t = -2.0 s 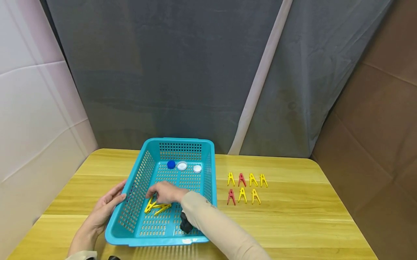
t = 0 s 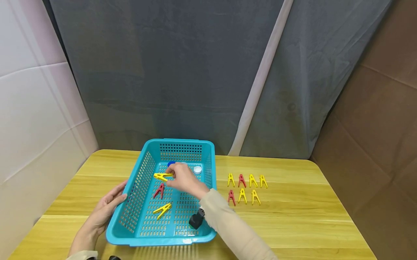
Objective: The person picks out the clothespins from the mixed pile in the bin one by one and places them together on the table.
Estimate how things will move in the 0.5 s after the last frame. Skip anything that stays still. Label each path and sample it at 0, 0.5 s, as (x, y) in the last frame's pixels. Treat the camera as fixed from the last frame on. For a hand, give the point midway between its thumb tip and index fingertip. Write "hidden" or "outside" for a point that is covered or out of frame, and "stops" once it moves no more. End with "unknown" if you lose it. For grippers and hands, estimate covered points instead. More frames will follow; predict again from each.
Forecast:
yellow clothespin: (162, 176) (172, 172)
right hand: (159, 177) (167, 174)

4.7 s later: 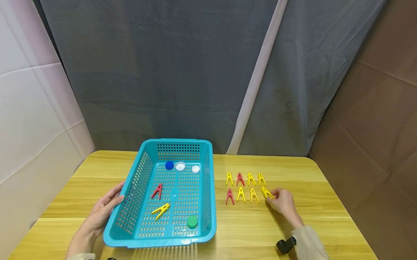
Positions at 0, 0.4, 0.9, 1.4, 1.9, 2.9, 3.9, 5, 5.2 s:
right hand: (260, 196) (256, 199) (256, 191) (244, 171) (223, 162) (181, 162) (153, 182) (149, 204) (148, 209)

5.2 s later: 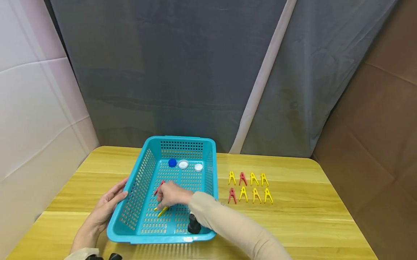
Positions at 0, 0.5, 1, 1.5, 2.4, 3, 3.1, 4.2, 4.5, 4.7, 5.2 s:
yellow clothespin: (162, 210) (162, 211) (167, 212) (169, 212) (165, 192) (181, 172) (184, 171) (225, 169) (235, 174) (240, 179) (247, 195)
right hand: (151, 206) (154, 209) (153, 210) (157, 209) (161, 196) (174, 176) (176, 175) (216, 172) (225, 178) (231, 183) (238, 198)

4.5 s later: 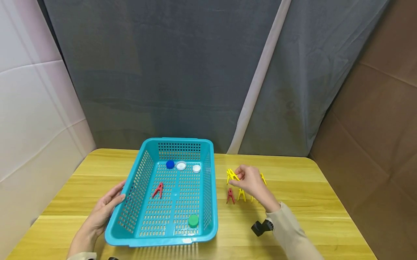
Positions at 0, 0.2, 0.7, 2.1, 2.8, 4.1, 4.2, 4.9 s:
yellow clothespin: (233, 175) (238, 179) (246, 195) (243, 212) stops
right hand: (224, 178) (229, 183) (236, 198) (232, 213) (227, 185) (177, 168) (171, 168) (153, 176)

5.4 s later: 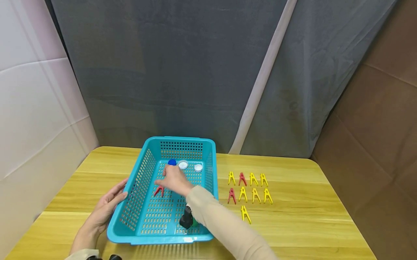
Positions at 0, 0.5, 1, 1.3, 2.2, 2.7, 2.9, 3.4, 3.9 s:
red clothespin: (160, 191) (160, 191) (156, 194) (156, 194) (164, 182) (162, 174) (163, 171) (169, 167) hidden
right hand: (151, 180) (151, 188) (150, 189) (150, 187) (156, 185) (155, 179) (157, 176) (161, 171) unknown

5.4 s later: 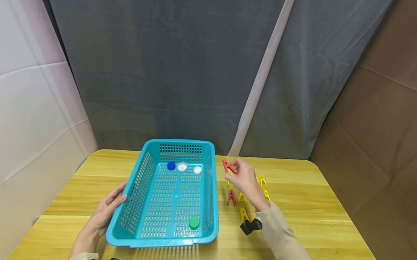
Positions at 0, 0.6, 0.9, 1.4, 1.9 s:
red clothespin: (228, 167) (247, 180) (253, 191) (257, 204) hidden
right hand: (219, 170) (238, 183) (244, 194) (248, 207) unknown

